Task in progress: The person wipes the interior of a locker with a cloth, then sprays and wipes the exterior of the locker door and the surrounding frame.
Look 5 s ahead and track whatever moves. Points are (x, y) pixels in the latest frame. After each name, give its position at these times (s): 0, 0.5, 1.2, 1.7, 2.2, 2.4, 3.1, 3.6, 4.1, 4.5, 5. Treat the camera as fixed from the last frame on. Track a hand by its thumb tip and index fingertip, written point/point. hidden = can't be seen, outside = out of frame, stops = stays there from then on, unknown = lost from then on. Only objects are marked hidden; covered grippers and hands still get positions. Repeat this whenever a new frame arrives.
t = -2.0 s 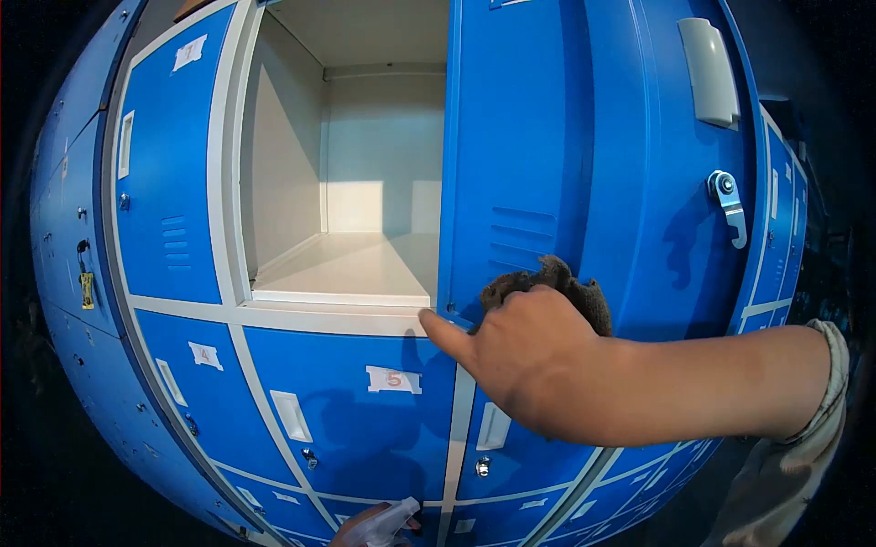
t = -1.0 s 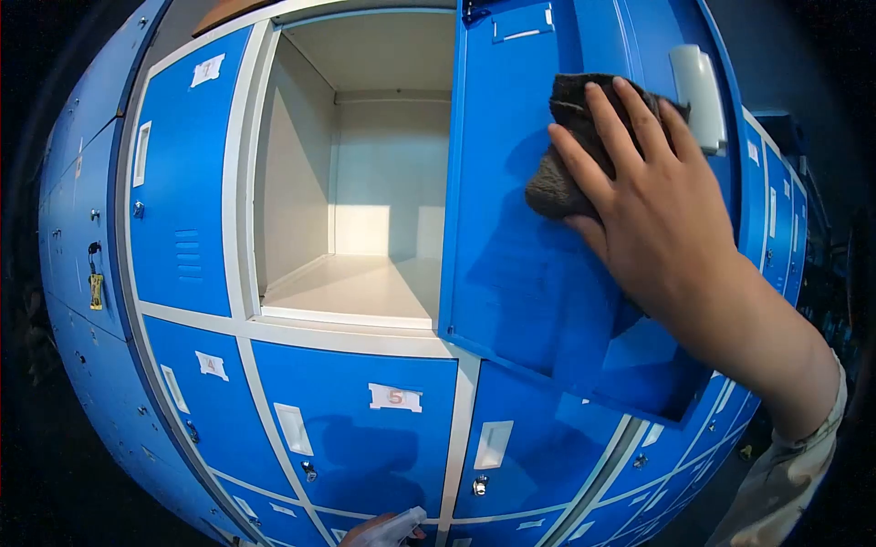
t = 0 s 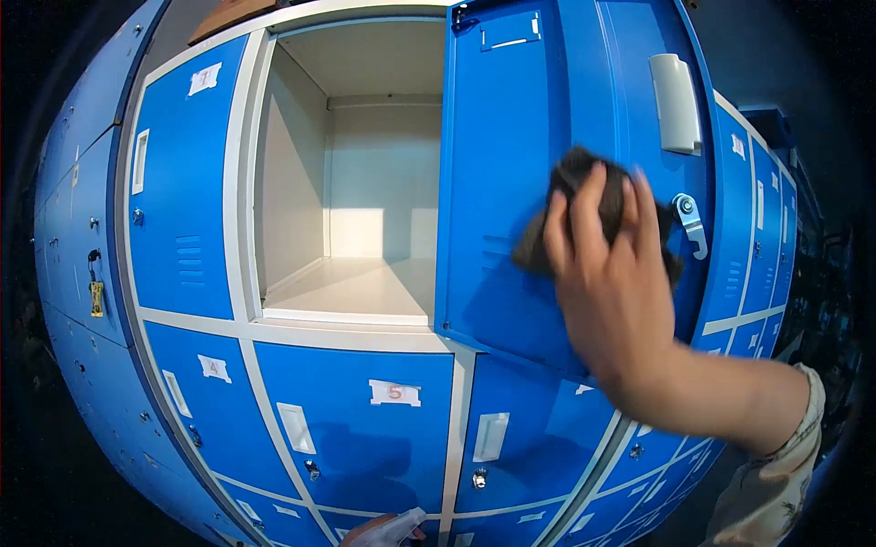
dark brown cleaning cloth: (589, 216) (568, 92) (747, 439) (603, 455) (429, 427) (384, 408) (382, 515) (412, 527) (441, 530) (453, 525) (572, 386)
clear plastic spray bottle: (391, 531) (380, 535) outside outside outside outside (268, 532) (268, 438) (224, 425) (258, 436) (319, 458)
blue locker door number 2: (572, 198) (572, 198) (572, 198) (565, 213) (376, 229) (332, 225) (346, 192) stops
left hand: outside/(414, 515) outside/(401, 514) outside/(392, 525) outside/(339, 524) outside/(281, 526) outside/(285, 529) (288, 530)/(262, 486) (289, 436)/(272, 373) (253, 415)/(213, 355) (294, 433)/(248, 367) (342, 455)/(308, 393)
right hand: (583, 253)/(568, 194) (566, 106)/(552, 52) (728, 423)/(756, 381) (653, 454)/(651, 424) (427, 456)/(468, 394) (380, 422)/(399, 375) (405, 508)/(375, 490) (437, 513)/(410, 502) (466, 511)/(438, 497) (407, 496)/(389, 482) (470, 421)/(472, 398)

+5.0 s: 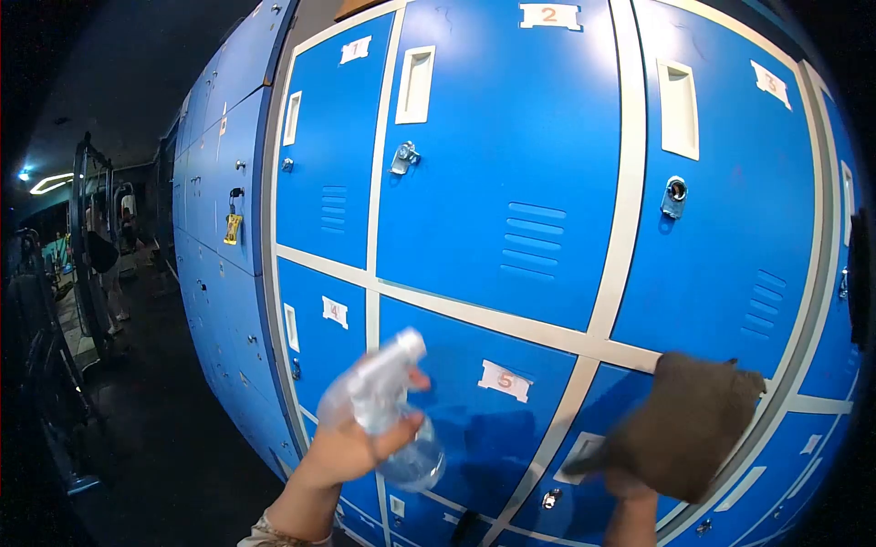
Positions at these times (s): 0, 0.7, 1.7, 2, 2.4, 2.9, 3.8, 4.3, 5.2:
dark brown cleaning cloth: (680, 424) (561, 89) (530, 98) (470, 251) (530, 74) (510, 186) (491, 163) (451, 247) (440, 267)
clear plastic spray bottle: (394, 414) (358, 477) (374, 489) (365, 494) (358, 494) (363, 498) (377, 502) (377, 491) (353, 468)
left hand: (419, 420)/(409, 348) (369, 494)/(379, 454) (383, 499)/(395, 465) (377, 508)/(390, 468) (372, 508)/(378, 467) (379, 514)/(380, 480) (392, 514)/(391, 482) (396, 505)/(398, 473) (371, 482)/(376, 455)
right hand: (564, 430)/(576, 405) (544, 126)/(529, 75) (506, 135)/(495, 91) (467, 297)/(440, 260) (512, 83)/(506, 51) (502, 210)/(487, 171) (485, 163)/(482, 140) (447, 309)/(420, 268) (435, 323)/(413, 290)

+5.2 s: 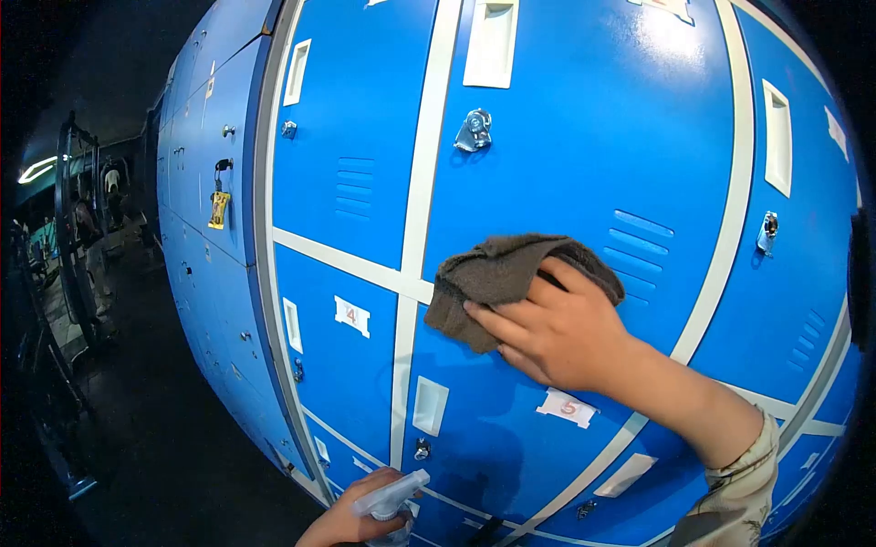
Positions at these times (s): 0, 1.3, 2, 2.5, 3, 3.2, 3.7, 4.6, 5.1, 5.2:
dark brown cleaning cloth: (513, 280) (617, 61) (576, 94) (575, 84) (570, 47) outside (576, 74) (567, 80) outside (543, 15)
clear plastic spray bottle: (390, 506) (381, 503) (357, 502) (361, 502) (366, 498) (357, 496) (350, 496) (363, 491) (385, 493) (388, 495)
left hand: (413, 521)/(415, 489) (404, 519)/(405, 490) (373, 518)/(384, 480) (378, 519)/(386, 476) (378, 516)/(391, 473) (375, 518)/(384, 476) (362, 514)/(373, 471) (377, 515)/(392, 473) (398, 512)/(416, 471) (401, 513)/(420, 474)
right hand: (504, 351)/(479, 310) (599, 89)/(572, 38) (558, 151)/(531, 89) (554, 145)/(533, 74) (552, 89)/(529, 36) outside (542, 117)/(531, 57) (532, 123)/(518, 65) (496, 0)/outside (496, 35)/outside

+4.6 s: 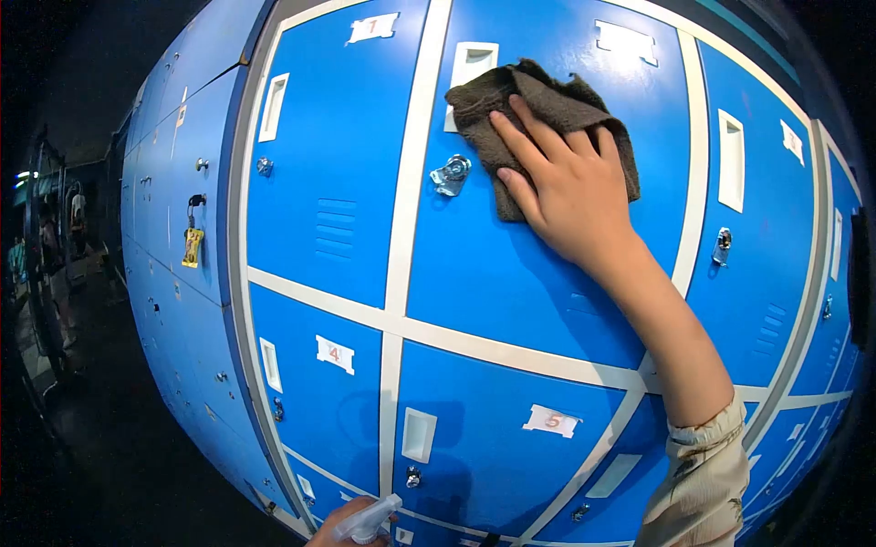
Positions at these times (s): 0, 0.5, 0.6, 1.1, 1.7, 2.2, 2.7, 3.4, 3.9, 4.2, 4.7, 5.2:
dark brown cleaning cloth: (543, 130) (521, 42) (521, 63) (560, 231) (549, 290) (660, 75) (670, 110) (630, 77) (604, 87) (514, 338) (563, 30) (544, 188)
clear plastic spray bottle: (367, 522) (388, 521) (392, 523) (392, 525) (396, 527) (392, 519) (396, 518) (399, 516) (382, 521) (381, 523) (367, 523) (359, 524)
left hand: (384, 543)/(392, 501) (404, 538)/(415, 497) (407, 538)/(419, 499) (401, 541)/(418, 501) (409, 545)/(424, 506) (403, 536)/(418, 498) (408, 536)/(420, 497) (414, 536)/(426, 498) (396, 542)/(411, 500) (391, 540)/(407, 500) (380, 544)/(390, 505) (371, 541)/(385, 500)
right hand: (510, 170)/(499, 116) (478, 47)/(490, 9) (477, 83)/(483, 37) (532, 293)/(523, 224) (526, 360)/(511, 301) (634, 79)/(631, 36) (640, 120)/(639, 67) (608, 97)/(601, 43) (580, 116)/(570, 58) (499, 394)/(466, 355) (526, 32)/outside (509, 243)/(502, 178)

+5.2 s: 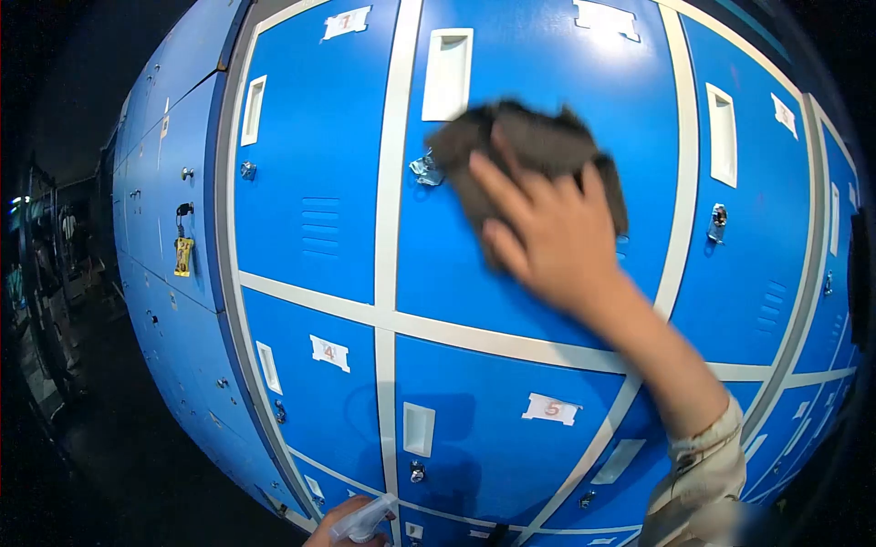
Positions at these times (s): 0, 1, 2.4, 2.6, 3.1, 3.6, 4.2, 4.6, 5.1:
dark brown cleaning cloth: (527, 171) (623, 243) (650, 123) (618, 249) (653, 96) (592, 296) (602, 114) (501, 267) outside
clear plastic spray bottle: (364, 522) (382, 528) (397, 535) (401, 535) (407, 531) (404, 532) (401, 537) (388, 539) (354, 538)
left hand: (377, 538)/(388, 497) (394, 545)/(409, 505) outside/(423, 516) outside/(427, 515) outside/(436, 508) outside/(434, 511) outside/(429, 514) outside/(410, 520) outside/(375, 518)
right hand: (494, 230)/(482, 164) (588, 278)/(594, 218) (606, 139)/(628, 83) (572, 291)/(584, 223) (626, 97)/(643, 52) (555, 342)/(556, 285) (567, 147)/(561, 83) (496, 329)/(460, 271) (440, 8)/outside

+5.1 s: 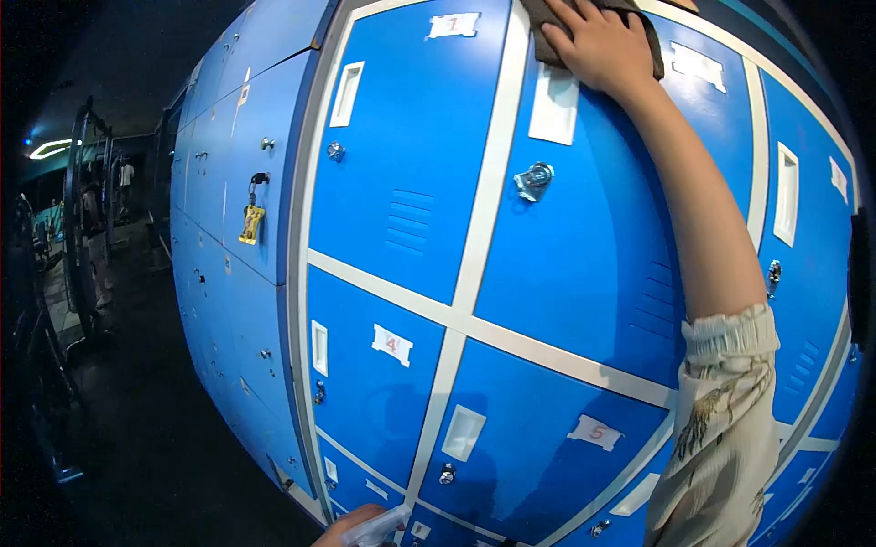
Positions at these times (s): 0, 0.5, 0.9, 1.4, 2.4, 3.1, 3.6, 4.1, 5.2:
dark brown cleaning cloth: (586, 27) (539, 67) (544, 48) (584, 43) (530, 263) (540, 356) (452, 506) (389, 540) (291, 393)
clear plastic spray bottle: (376, 529) (370, 536) (370, 538) (340, 543) (366, 540) (352, 535) (371, 543) (353, 539) (179, 457)
left hand: outside/(403, 513) outside/(392, 517) outside/(392, 522) outside/(360, 518) outside/(393, 524) (372, 543)/(374, 516) (388, 543)/(381, 510) (372, 535)/(351, 504) (184, 461)/(183, 437)
right hand: (552, 29)/outside (512, 97)/(492, 54) (526, 71)/(504, 35) (553, 36)/(552, 4) (505, 307)/(487, 253) (516, 385)/(513, 340) (464, 495)/(455, 483) (387, 522)/(366, 522) (300, 369)/(309, 360)

